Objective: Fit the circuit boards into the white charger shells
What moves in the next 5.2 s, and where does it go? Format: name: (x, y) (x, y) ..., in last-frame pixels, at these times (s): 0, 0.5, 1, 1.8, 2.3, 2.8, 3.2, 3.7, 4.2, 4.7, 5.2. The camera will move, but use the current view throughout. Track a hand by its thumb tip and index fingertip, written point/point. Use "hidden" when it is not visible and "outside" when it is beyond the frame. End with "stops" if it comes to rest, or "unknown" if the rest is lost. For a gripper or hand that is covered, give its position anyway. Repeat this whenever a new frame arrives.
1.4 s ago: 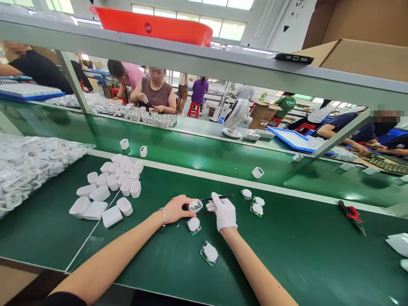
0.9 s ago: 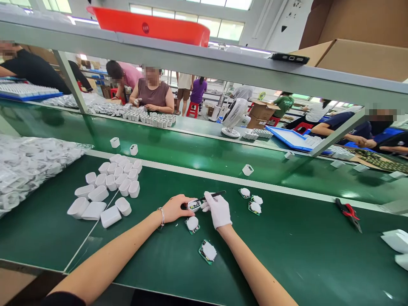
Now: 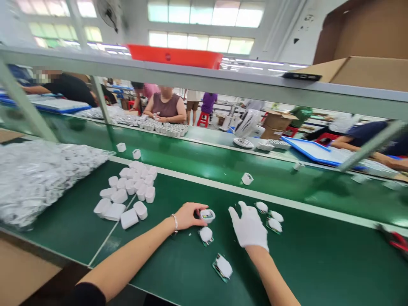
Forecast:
white charger shell with circuit board: (207, 215) (240, 172) (266, 177) stops
white charger shell: (152, 173) (152, 171) (174, 182) (196, 206) (207, 217) (208, 216) (210, 220) stops
green circuit board with white pad: (261, 207) (261, 207) (261, 207) (250, 213) (221, 218) (220, 221) stops
left hand: (207, 225)/(209, 208) (162, 183)/(161, 175) (176, 186)/(176, 187) (201, 215)/(201, 200) (208, 223)/(213, 203) (206, 220)/(213, 199) (207, 219)/(215, 201) stops
right hand: (229, 209)/(230, 206) (241, 179)/(242, 180) (264, 197)/(269, 191) (251, 215)/(248, 205) (224, 223)/(223, 210) (219, 229)/(225, 215) (222, 232)/(230, 219) (219, 230)/(218, 217) (219, 228)/(219, 214) (220, 232)/(220, 216) (221, 231)/(217, 219)

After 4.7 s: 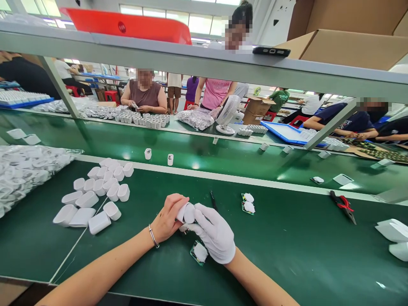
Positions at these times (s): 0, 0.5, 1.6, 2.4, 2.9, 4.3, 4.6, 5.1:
black tweezers: (214, 201) (214, 201) (214, 201) (214, 201) (216, 202) (213, 206) (215, 206) (209, 213)
white charger shell: (185, 212) (185, 211) (185, 214) (189, 220) (188, 209) stops
green circuit board with white pad: (189, 215) (190, 213) (189, 216) (189, 220) (189, 209) stops
left hand: (182, 212)/(189, 197) (182, 211)/(188, 195) (184, 215)/(189, 198) (196, 231)/(196, 207) (192, 217)/(195, 200) (188, 211)/(192, 200) stops
right hand: (193, 223)/(190, 209) (194, 222)/(189, 211) (193, 224)/(191, 210) (197, 209)/(185, 207) (210, 203)/(212, 204) (200, 201)/(200, 204) (203, 201)/(201, 201) (200, 206)/(196, 209)

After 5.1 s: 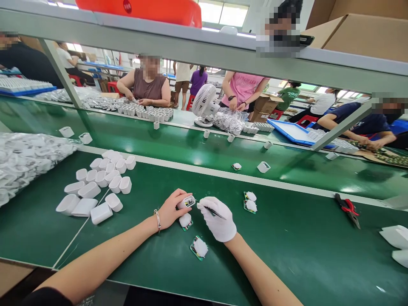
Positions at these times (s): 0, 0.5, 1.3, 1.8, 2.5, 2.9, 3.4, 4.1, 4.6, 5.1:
black tweezers: (212, 210) (212, 206) (220, 202) (217, 199) (215, 212) (216, 210) (223, 208) hidden hidden hidden
white charger shell: (187, 202) (187, 203) (187, 204) (190, 205) (186, 202) (187, 205) (186, 202) (196, 166) (195, 155) (195, 155)
green circuit board with white pad: (189, 201) (190, 202) (189, 203) (191, 205) (187, 201) (188, 204) (187, 201) (192, 172) (195, 153) (195, 153)
white charger shell: (126, 184) (126, 184) (126, 184) (126, 184) (126, 184) (126, 184) (126, 184) (126, 184) (155, 181) (162, 184)
green circuit board with white pad: (237, 167) (237, 167) (237, 167) (237, 167) (237, 167) (237, 167) (237, 167) (237, 167) (144, 147) (169, 171)
left hand: (190, 207)/(194, 196) (190, 208)/(195, 196) (190, 208)/(195, 196) (190, 209)/(197, 196) (189, 205)/(194, 192) (189, 208)/(195, 194) (188, 205)/(193, 191) (154, 183)/(154, 175) (154, 184)/(155, 185) (168, 190)/(162, 172)
right hand: (202, 202)/(199, 204) (203, 201)/(201, 202) (204, 198)/(204, 200) (204, 194)/(202, 196) (202, 209)/(201, 212) (201, 208)/(201, 209) (214, 202)/(211, 205) (203, 169)/(208, 174) (163, 157)/(163, 146) (185, 179)/(183, 174)

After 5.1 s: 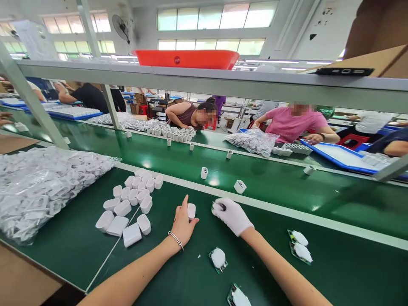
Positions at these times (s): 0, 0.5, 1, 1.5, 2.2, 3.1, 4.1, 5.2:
black tweezers: hidden hidden hidden hidden hidden (237, 224) (209, 224) (231, 247)
white charger shell: (191, 211) (203, 221) (207, 229) (214, 244) (214, 246) (204, 224) (204, 224) (217, 237)
green circuit board with white pad: (217, 207) (254, 242) (280, 274) (249, 271) (261, 282) hidden hidden (282, 271)
left hand: (196, 218)/(190, 197) (210, 222)/(201, 212) (213, 235)/(211, 224) (208, 244)/(218, 234) (221, 253)/(220, 239) (207, 228)/(202, 215) (204, 227)/(202, 214) (223, 247)/(221, 221)
right hand: (214, 207)/(210, 200) (230, 233)/(229, 214) (233, 245)/(233, 230) (225, 259)/(219, 242) (223, 253)/(219, 227) (236, 227)/(230, 219) (207, 228)/(204, 222) (219, 226)/(217, 240)

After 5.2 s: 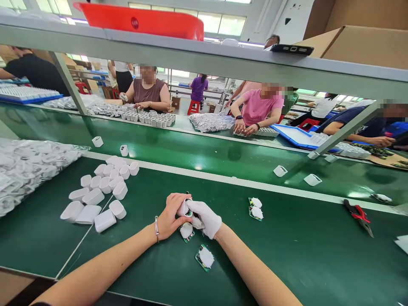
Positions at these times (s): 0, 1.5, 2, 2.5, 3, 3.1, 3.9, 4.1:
black tweezers: (197, 215) (207, 183) (201, 191) (202, 191) (202, 192) (201, 194) (201, 194) (205, 192)
white charger shell: (185, 208) (185, 199) stops
green circuit board with white pad: (188, 210) hidden (183, 195) stops
left hand: (190, 216)/(191, 195) (181, 207)/(188, 192) (178, 195)/(183, 187) (180, 198)/(182, 183) stops
right hand: (187, 199)/(187, 211) (200, 180)/(194, 185) (194, 186)/(193, 188) (194, 186)/(194, 189) stops

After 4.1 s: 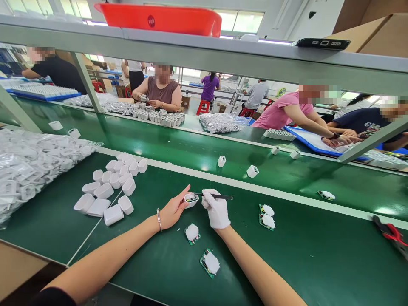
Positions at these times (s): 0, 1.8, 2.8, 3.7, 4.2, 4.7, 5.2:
black tweezers: (217, 196) hidden (290, 218) (290, 218) (290, 218) (290, 218) (285, 212)
white charger shell: (191, 200) (221, 164) stops
green circuit board with white pad: (191, 198) (221, 161) stops
white charger shell: (126, 205) (139, 205) (191, 203) (200, 216) (199, 219) (198, 210) (199, 213)
green circuit board with white pad: (267, 210) (267, 210) (217, 210) (207, 220) (201, 219) (200, 211) (200, 213)
left hand: (188, 201)/(190, 184) (152, 208)/(152, 202) (193, 210)/(196, 186) (198, 219)/(205, 196) (203, 222)/(208, 201) (201, 219)/(207, 203) (197, 221)/(208, 206)
right hand: (203, 191)/(202, 194) (277, 197)/(280, 198) (217, 215)/(214, 203) (208, 227)/(209, 214) (209, 225)/(206, 199) (240, 201)/(238, 196) (287, 218)/(281, 215)

